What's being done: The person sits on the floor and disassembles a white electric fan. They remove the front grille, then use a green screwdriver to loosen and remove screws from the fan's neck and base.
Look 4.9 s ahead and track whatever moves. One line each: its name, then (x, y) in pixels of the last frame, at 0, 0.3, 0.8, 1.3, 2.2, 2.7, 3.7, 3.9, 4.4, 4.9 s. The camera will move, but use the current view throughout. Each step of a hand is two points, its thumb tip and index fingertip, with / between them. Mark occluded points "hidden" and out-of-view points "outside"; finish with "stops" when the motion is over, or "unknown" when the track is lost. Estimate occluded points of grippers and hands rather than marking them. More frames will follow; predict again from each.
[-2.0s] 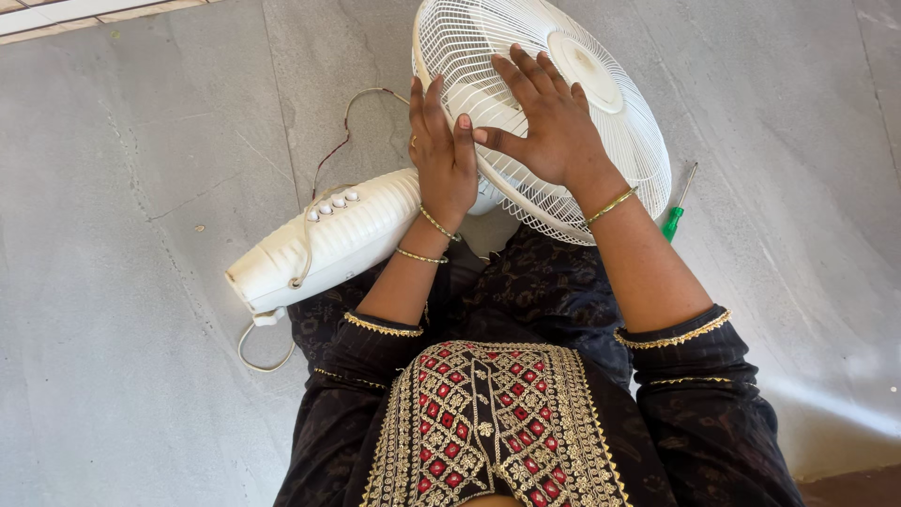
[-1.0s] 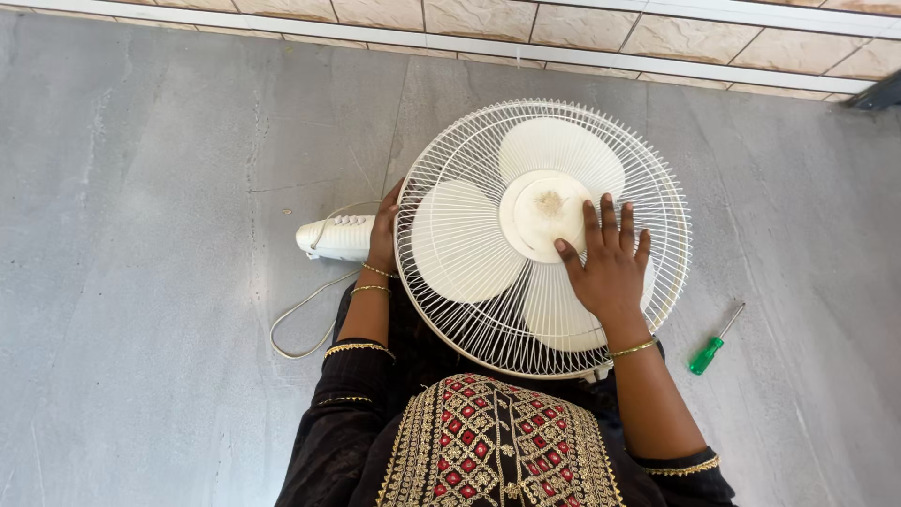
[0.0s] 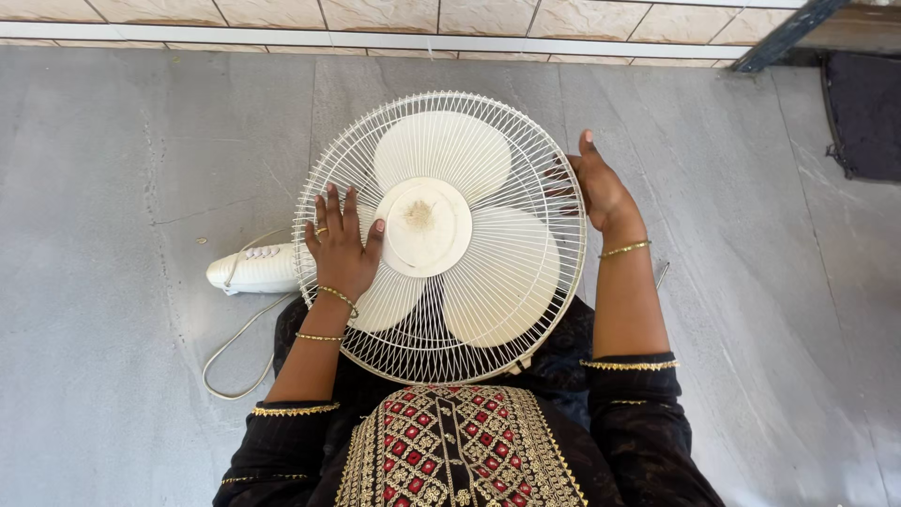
white electric fan: (434, 237) (439, 240) (437, 237) (439, 239) (415, 251) (408, 273) (386, 276) (384, 274) (400, 269) (398, 264)
left hand: (379, 223)/(348, 190) (390, 236)/(355, 201) (398, 240)/(363, 203) (400, 240)/(366, 202) (561, 226)/(562, 187) (573, 272)/(569, 238) (553, 292)/(551, 263) (552, 294)/(552, 263) (541, 219)/(532, 198) (538, 239)/(531, 192)
right hand: (586, 135)/(552, 162) (538, 91)/(541, 125) (520, 102)/(527, 131) (539, 99)/(544, 129) (596, 196)/(546, 181) (587, 204)/(546, 202) (571, 215)/(551, 217) (570, 210)/(552, 210) (560, 258)/(540, 227) (574, 257)/(538, 227)

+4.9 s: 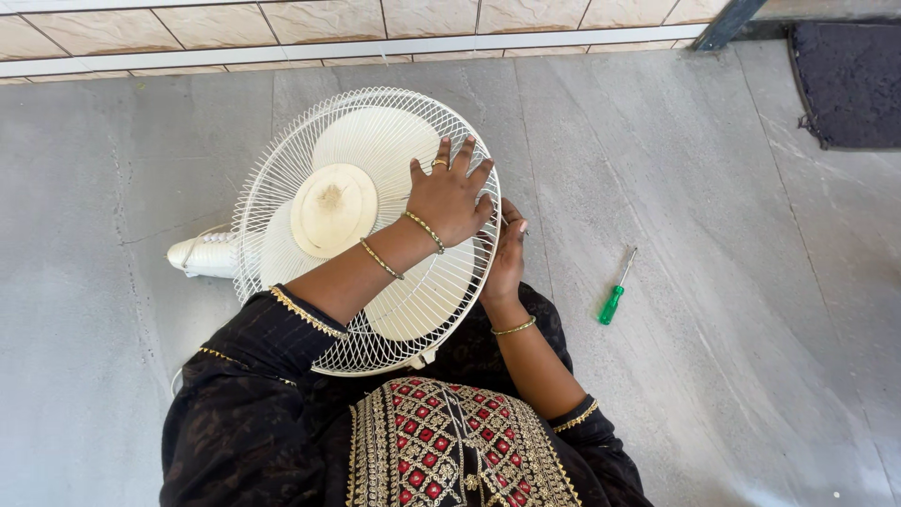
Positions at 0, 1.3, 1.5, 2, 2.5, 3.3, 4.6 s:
white electric fan: (359, 230) (354, 203) (355, 199) (353, 199) (370, 178) (371, 175) (396, 166)
left hand: (492, 205)/(486, 161) (476, 213)/(485, 186) (475, 208)/(484, 185) (494, 210)/(479, 154) (490, 218)/(476, 144) (495, 181)/(459, 137) (461, 155)/(453, 136)
right hand: (526, 220)/(495, 196) (485, 213)/(482, 193) (477, 222)/(482, 196) (467, 239)/(475, 212) (468, 226)/(475, 213) (476, 217)/(479, 208) (449, 244)/(463, 228)

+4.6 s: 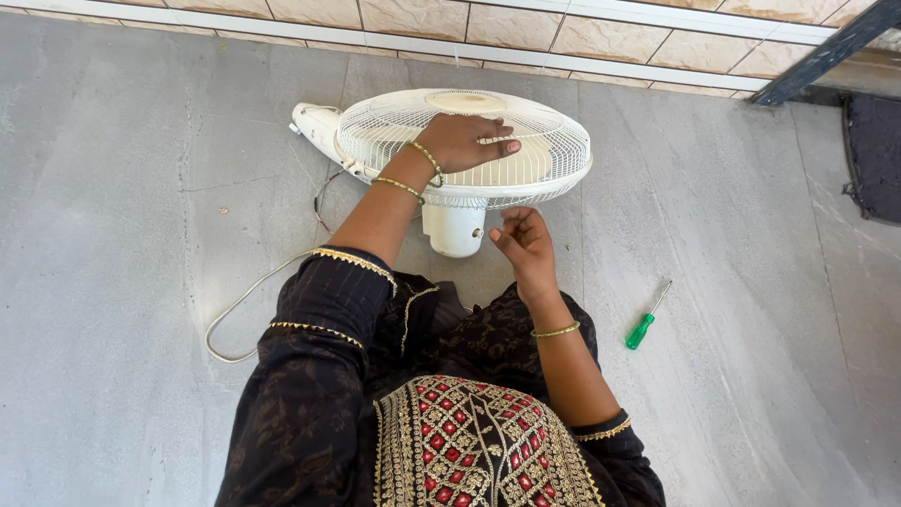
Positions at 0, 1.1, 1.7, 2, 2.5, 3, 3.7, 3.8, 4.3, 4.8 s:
white electric fan: (453, 152) (453, 147) (461, 144) (463, 145) (472, 146) (480, 143) (467, 144) stops
left hand: (519, 149)/(509, 133) (521, 146)/(497, 80) (521, 146)/(496, 81) (506, 122)/(475, 65) (506, 207)/(497, 168) (510, 193)/(497, 151) (424, 203)/(383, 180) (400, 204)/(364, 178) (396, 212)/(376, 176) (484, 209)/(470, 199)
right hand: (492, 234)/(508, 220) (457, 253)/(473, 220) (506, 209)/(517, 194) (501, 142)/(507, 118) (489, 118)/(512, 121) (484, 111)/(507, 111) stops

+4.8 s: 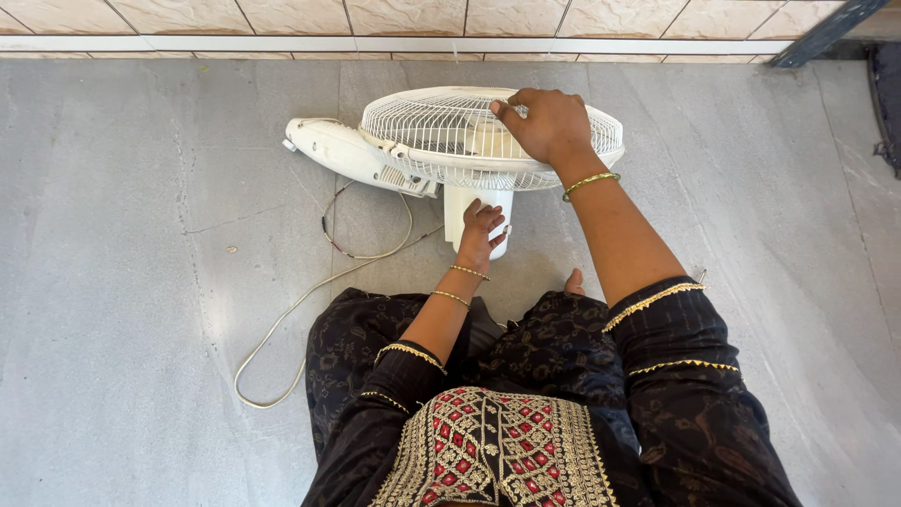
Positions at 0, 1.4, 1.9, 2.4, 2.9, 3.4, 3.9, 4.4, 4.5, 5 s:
left hand: (497, 209)/(481, 199) (514, 225)/(501, 184) (500, 199)/(487, 183) (494, 184)/(484, 192) (494, 188)/(484, 195) (445, 154)/(438, 119) (457, 74)/(451, 109) (468, 80)/(455, 107) (474, 83)/(452, 108) (499, 91)/(452, 103)
right hand: (493, 106)/(513, 111) (487, 109)/(507, 112) (485, 106)/(506, 110) (486, 109)/(504, 112) (490, 107)/(508, 110) (484, 88)/(495, 98) (463, 97)/(487, 114) (474, 156)/(482, 127) (462, 182)/(480, 142) (472, 195)/(476, 164)

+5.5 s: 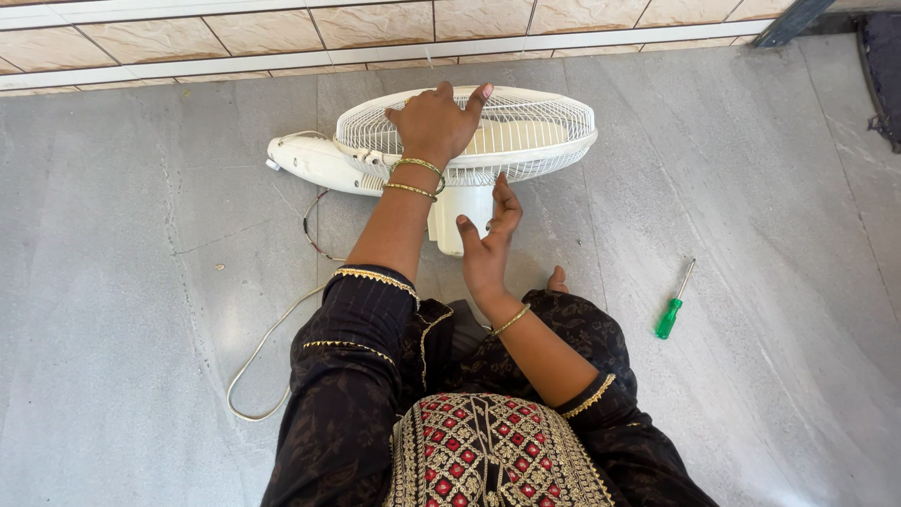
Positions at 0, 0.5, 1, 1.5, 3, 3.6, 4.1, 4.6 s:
white electric fan: (459, 144) (456, 146) (453, 144) (453, 142) (472, 139) (482, 147) (437, 148) (433, 157)
left hand: (489, 86)/(447, 106) (516, 104)/(476, 87) (532, 124)/(482, 110) (535, 134)/(492, 91) (501, 224)/(533, 115) (543, 172)/(545, 127) (521, 144)/(510, 102) (526, 143)/(506, 98)
right hand: (462, 218)/(500, 185) (467, 214)/(488, 188) (466, 217)/(467, 216) (481, 215)/(475, 213) (472, 229)/(463, 216) (470, 227)/(464, 226) (472, 219)/(463, 186) (460, 217)/(459, 216)

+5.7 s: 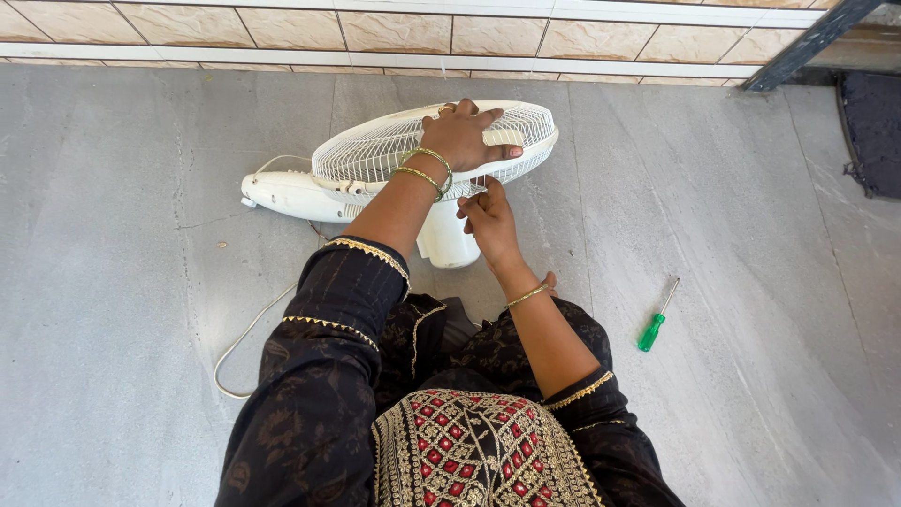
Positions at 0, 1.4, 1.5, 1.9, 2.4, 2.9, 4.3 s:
left hand: (524, 157)/(499, 114) (514, 146)/(485, 115) (512, 144)/(485, 114) (484, 99)/(493, 99) (438, 77)/(475, 67) (429, 67)/(471, 65) (500, 130)/(490, 107)
right hand: (461, 199)/(476, 174) (463, 218)/(471, 185) (466, 214)/(476, 179) (450, 229)/(459, 205) (438, 223)/(446, 204) (487, 207)/(511, 181) (438, 227)/(442, 201)

